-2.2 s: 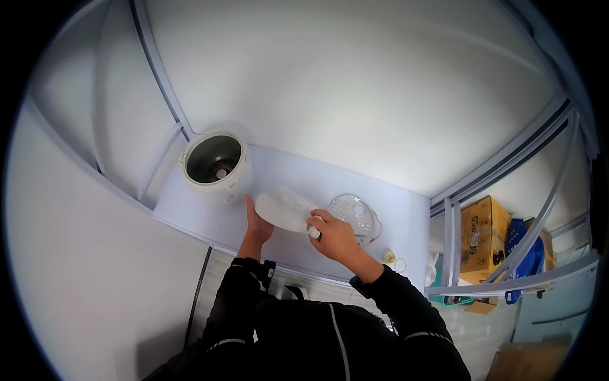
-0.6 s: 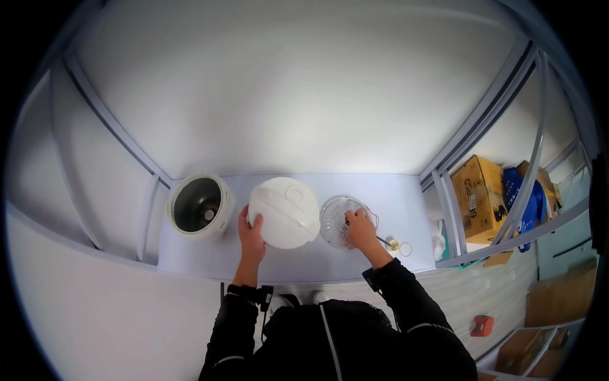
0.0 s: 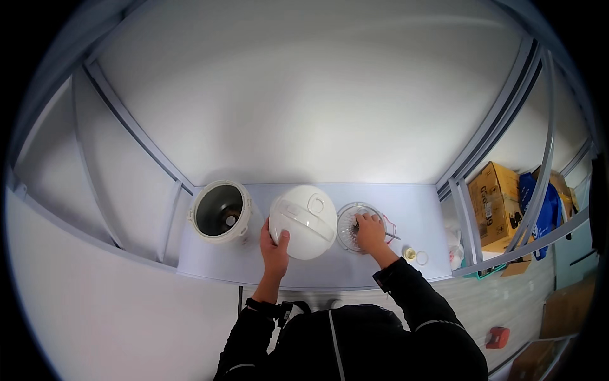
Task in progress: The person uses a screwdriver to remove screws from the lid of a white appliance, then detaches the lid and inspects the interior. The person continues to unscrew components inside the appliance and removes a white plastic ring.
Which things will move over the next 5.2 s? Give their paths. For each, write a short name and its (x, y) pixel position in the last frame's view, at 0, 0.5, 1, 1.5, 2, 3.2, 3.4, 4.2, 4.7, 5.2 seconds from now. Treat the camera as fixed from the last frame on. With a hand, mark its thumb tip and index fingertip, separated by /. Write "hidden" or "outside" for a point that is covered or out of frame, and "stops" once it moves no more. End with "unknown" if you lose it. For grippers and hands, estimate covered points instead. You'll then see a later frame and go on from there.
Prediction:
white round cooker lid: (303, 222) (322, 210) (348, 212) (338, 215) (331, 218) (324, 217) (323, 218) (296, 228) (295, 230) (302, 223)
white plastic lid handle: (306, 220) (331, 215) (340, 217) (349, 219) (329, 225) (328, 238) (324, 237) (354, 235) (354, 239) (356, 242)
left hand: (285, 230)/(273, 217) (313, 233)/(303, 218) (363, 258)/(371, 244) (335, 245)/(327, 215) (317, 229)/(305, 206) (323, 247)/(322, 214) (316, 244)/(316, 213) (284, 232)/(267, 212) (279, 234)/(262, 223) (296, 232)/(271, 225)
right hand: (360, 229)/(356, 217) (346, 212)/(342, 210) (386, 215)/(368, 206) (354, 220)/(344, 216) (324, 225)/(328, 227) (317, 249)/(334, 235) (312, 249)/(332, 236) (354, 206)/(348, 209) (363, 206)/(349, 206) (365, 207)/(344, 208)

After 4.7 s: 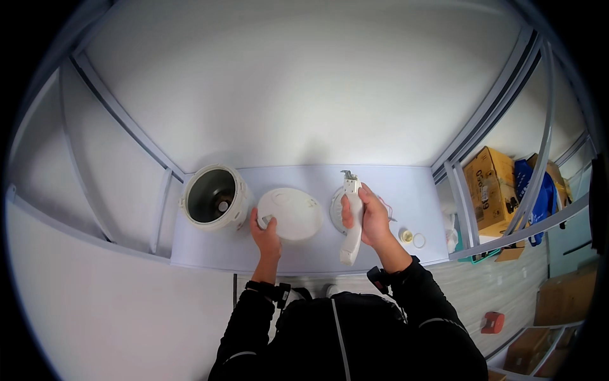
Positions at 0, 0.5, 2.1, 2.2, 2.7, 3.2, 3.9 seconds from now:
white round cooker lid: (289, 213) (296, 206) (306, 202) (307, 202) (306, 200) (307, 199) (323, 205)
white plastic lid handle: (352, 221) (349, 223) (375, 228) (375, 230) (378, 232) (391, 213) (391, 213)
left hand: (273, 218)/(256, 208) (290, 216)/(264, 209) (305, 225)/(276, 211) (306, 224)/(277, 212) (303, 221)/(275, 215) (297, 216)/(290, 206) (322, 246)/(317, 219)
right hand: (361, 187)/(346, 187) (363, 188)/(341, 190) (369, 210)/(383, 201) (367, 211)/(382, 202) (368, 207)/(383, 193) (357, 207)/(366, 193) (332, 194)/(357, 169)

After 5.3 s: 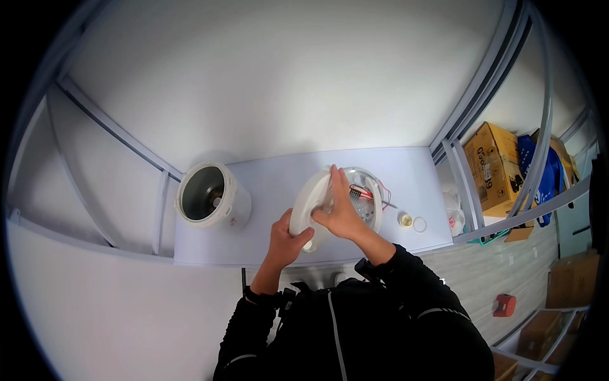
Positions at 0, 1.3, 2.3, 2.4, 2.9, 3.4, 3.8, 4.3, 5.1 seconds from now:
white round cooker lid: (310, 205) (294, 188) (291, 187) (291, 188) (292, 186) (294, 186) (293, 185) (291, 191) (286, 190)
left hand: (311, 230)/(309, 212) (319, 224)/(305, 195) (317, 223)/(301, 202) (317, 224)/(300, 203) (320, 220)/(303, 195) (318, 220)/(304, 197) (320, 222)/(316, 210) (313, 219)/(311, 215) (300, 218)/(299, 209)
right hand: (315, 213)/(337, 167) (335, 222)/(336, 164) (335, 228)/(332, 166) (335, 228)/(334, 165) (341, 218)/(334, 157) (345, 218)/(335, 164) (344, 218)/(332, 166) (336, 222)/(327, 174) (307, 238)/(305, 180)

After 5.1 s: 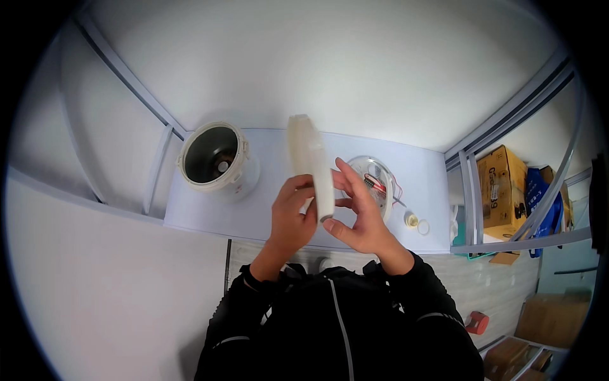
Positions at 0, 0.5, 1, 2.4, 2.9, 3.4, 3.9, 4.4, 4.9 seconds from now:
white round cooker lid: (311, 167) (308, 178) (322, 161) (318, 169) (340, 193) (337, 215) (316, 222) (295, 225) (287, 219)
left hand: (318, 199)/(319, 189) (311, 209)/(291, 168) (262, 196)/(296, 166) (309, 200)/(310, 189) (330, 216)/(335, 211) (321, 239)/(328, 235) (305, 247)/(308, 245) (286, 251)/(289, 245) (281, 249)/(282, 240)
right hand: (327, 222)/(337, 160) (309, 249)/(318, 182) (305, 223)/(306, 189) (383, 193)/(393, 180) (375, 189)/(378, 174) (366, 186)/(371, 179) (361, 185)/(369, 174) (310, 189)/(302, 185) (310, 189)/(309, 190)

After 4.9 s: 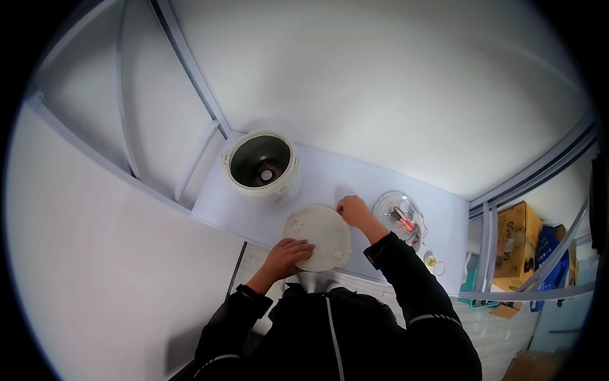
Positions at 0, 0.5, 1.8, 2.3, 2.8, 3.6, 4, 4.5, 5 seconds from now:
white round cooker lid: (317, 237) (322, 230) (322, 229) (328, 226) (348, 222) stops
stars-and-stripes screwdriver: (402, 219) (402, 219) (402, 219) (402, 219) (400, 217) (415, 198) (335, 196) (278, 218) (265, 228)
small metal screws: (339, 211) hidden (361, 216) stops
left hand: (303, 265)/(308, 256) (306, 257)/(313, 248) (313, 266)/(312, 251) (320, 263)/(319, 248) (342, 257)/(342, 244) (347, 241)/(345, 231) (301, 210)/(302, 201) (244, 190)/(245, 177) (287, 221)/(288, 197)
right hand: (341, 213)/(340, 214) (358, 211)/(355, 208) (354, 216)/(354, 215) (346, 223)/(344, 218) (402, 223)/(404, 214) (412, 201)/(417, 192) (343, 203)/(350, 189) (298, 222)/(311, 211) (286, 231)/(306, 216)

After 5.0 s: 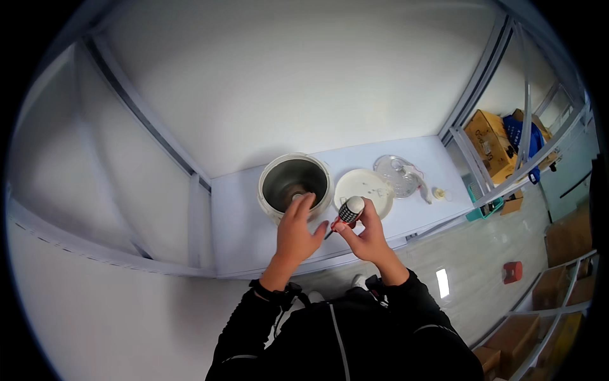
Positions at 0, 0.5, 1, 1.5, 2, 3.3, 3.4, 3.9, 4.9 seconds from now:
stars-and-stripes screwdriver: (346, 214) (361, 211) (368, 235) (365, 257) (369, 267) (351, 257) stops
left hand: (326, 220)/(316, 200) (303, 225)/(294, 214) (318, 227)/(307, 211) (343, 233)/(349, 231) (355, 251)/(356, 247) (347, 247)/(345, 246) stops
right hand: (335, 226)/(345, 204) (351, 218)/(362, 196) (356, 249)/(367, 227) (366, 281)/(371, 254) (373, 287)/(372, 265) (364, 263)/(356, 257) (366, 261)/(356, 257) stops

